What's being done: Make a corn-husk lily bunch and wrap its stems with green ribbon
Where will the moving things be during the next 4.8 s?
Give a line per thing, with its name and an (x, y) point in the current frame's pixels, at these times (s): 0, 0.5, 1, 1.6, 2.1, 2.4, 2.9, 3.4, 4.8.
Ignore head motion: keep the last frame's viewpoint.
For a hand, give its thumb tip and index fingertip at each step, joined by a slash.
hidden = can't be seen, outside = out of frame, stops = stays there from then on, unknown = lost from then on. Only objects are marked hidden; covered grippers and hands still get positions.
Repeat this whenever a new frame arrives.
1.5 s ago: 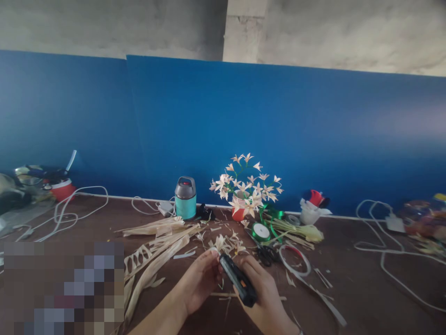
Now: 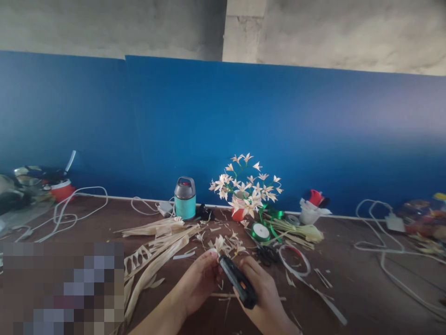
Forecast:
black hot glue gun: (238, 280) (239, 281) (239, 281) (239, 281) (264, 271) (271, 267) (302, 268) (300, 271) (304, 281)
corn-husk lily flower: (220, 245) (220, 245) (220, 245) (219, 245) (230, 284) (194, 229) (164, 222) (158, 219) (215, 242)
left hand: (219, 254)/(218, 260) (219, 255)/(218, 260) (219, 254)/(217, 260) (218, 255)/(218, 261) (226, 280)/(221, 283) (195, 240)/(194, 242) (167, 230)/(166, 232) (163, 228)/(161, 228) (213, 250)/(212, 254)
right hand: (243, 285)/(238, 284) (243, 286)/(238, 284) (243, 286)/(238, 285) (244, 286)/(238, 286) (246, 275)/(247, 284) (282, 287)/(274, 264) (314, 289)/(310, 274) (314, 293)/(307, 275) (235, 252)/(232, 244)

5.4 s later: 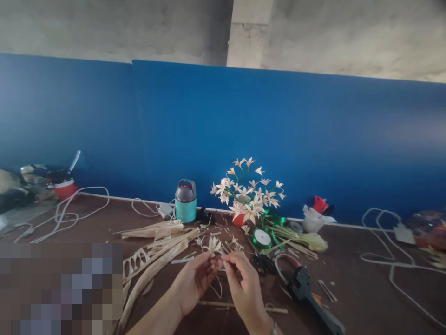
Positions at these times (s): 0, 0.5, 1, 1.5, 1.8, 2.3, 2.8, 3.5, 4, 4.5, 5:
corn-husk lily flower: (214, 247) (211, 245) (214, 247) (217, 253) (217, 253) (219, 253) (221, 254) stops
left hand: (210, 255)/(212, 256) (208, 254)/(211, 254) (210, 254)/(212, 257) (215, 261)/(218, 263) (216, 263)/(218, 264) (218, 263)/(219, 263) (222, 264)/(219, 267) (225, 267)/(220, 272) (219, 264)/(217, 266) (216, 264)/(219, 272) (217, 266)/(222, 266)

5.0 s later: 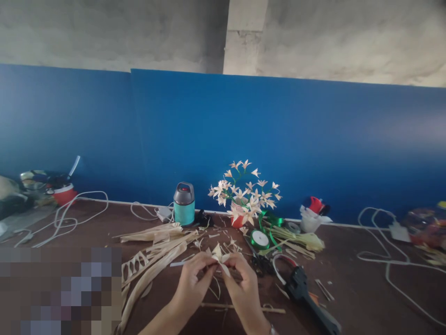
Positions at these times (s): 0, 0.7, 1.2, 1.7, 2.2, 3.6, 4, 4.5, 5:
corn-husk lily flower: (220, 257) (221, 261) (220, 261) (220, 258) (220, 260) (219, 275) (220, 321) outside (224, 302)
left hand: (215, 267)/(220, 267) (213, 266)/(219, 269) (213, 266)/(218, 269) (215, 265)/(218, 266) (214, 268)/(218, 270) (220, 289)/(215, 292) (211, 326)/(213, 326) outside (222, 307)/(220, 310)
right hand: (224, 266)/(221, 268) (223, 269)/(219, 270) (222, 270)/(218, 269) (221, 263)/(220, 275) (220, 265)/(220, 277) (226, 268)/(222, 254) (220, 312)/(218, 311) (214, 326)/(218, 327) (221, 262)/(222, 274)

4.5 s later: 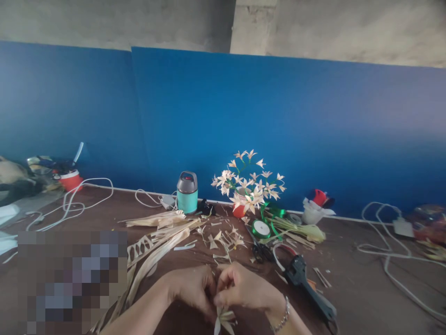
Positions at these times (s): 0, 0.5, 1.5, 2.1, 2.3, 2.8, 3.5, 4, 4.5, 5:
corn-husk lily flower: (224, 319) (225, 284) (218, 254) (222, 255) (222, 256) (227, 262) (227, 260) (218, 242) stops
left hand: (216, 326)/(221, 319) (223, 288)/(221, 291) (213, 252)/(218, 253) (217, 257)/(220, 257) (217, 256)/(221, 259) (221, 260)/(222, 268) (220, 258)/(221, 267) (213, 248)/(214, 253) (216, 252)/(216, 260) (212, 247)/(213, 253)
right hand: (215, 305)/(219, 305) (223, 248)/(224, 259) (223, 256)/(223, 260) (225, 255)/(227, 261) (224, 255)/(227, 260) (230, 256)/(236, 268) (228, 250)/(236, 265) (224, 260)/(224, 251) (228, 255)/(224, 260) (228, 257)/(226, 250)

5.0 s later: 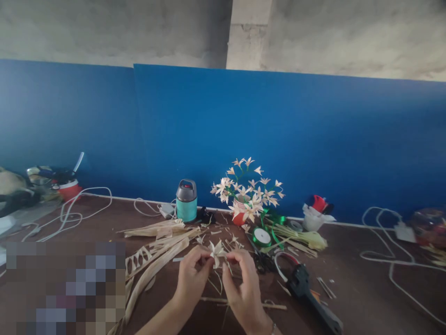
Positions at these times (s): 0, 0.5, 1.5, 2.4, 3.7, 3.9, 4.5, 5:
corn-husk lily flower: (217, 253) (220, 255) (221, 258) (216, 252) (222, 264) (222, 264) (221, 262) (206, 279)
black-handled scissors: (264, 262) (264, 262) (258, 260) (262, 261) (242, 254) (242, 254) (241, 258) (252, 301)
left hand: (211, 258)/(213, 264) (215, 259)/(216, 264) (213, 261)/(215, 265) (212, 260)/(210, 260) (227, 270)/(222, 274) (225, 271)/(224, 272) (219, 268)/(214, 269) (201, 283)/(202, 281)
right hand: (228, 267)/(226, 261) (222, 263)/(225, 275) (260, 257)/(256, 253) (270, 269)/(261, 254) (230, 264)/(235, 249) (229, 265)/(236, 249) (227, 268)/(234, 253) (273, 325)/(254, 324)

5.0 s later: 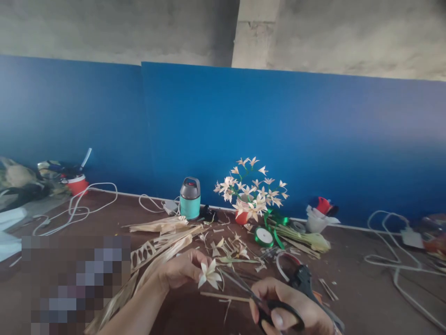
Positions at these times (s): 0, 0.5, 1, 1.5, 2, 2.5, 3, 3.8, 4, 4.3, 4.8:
corn-husk lily flower: (209, 274) (207, 281) (208, 283) (209, 284) (211, 283) (212, 284) (213, 285) (214, 290) (216, 272) (219, 257) (220, 258)
black-handled scissors: (255, 298) (246, 311) (245, 312) (244, 312) (245, 311) (245, 311) (246, 311) (246, 312) (253, 301) (254, 273) (254, 264)
left hand: (205, 279)/(206, 276) (202, 285)/(205, 282) (202, 290)/(206, 286) (203, 290)/(206, 285) (205, 289)/(207, 284) (206, 289)/(208, 286) (207, 291)/(208, 285) (208, 294)/(210, 287) (211, 277)/(210, 274) (216, 264)/(211, 262) (217, 265)/(211, 264)
right hand: (276, 322)/(255, 321) (266, 330)/(251, 331) (261, 329)/(249, 331) (261, 332)/(246, 328) (260, 333)/(246, 328) (259, 333)/(248, 329) outside/(250, 329) outside (261, 328)/(254, 323) (248, 284)/(246, 282) (252, 273)/(252, 268)

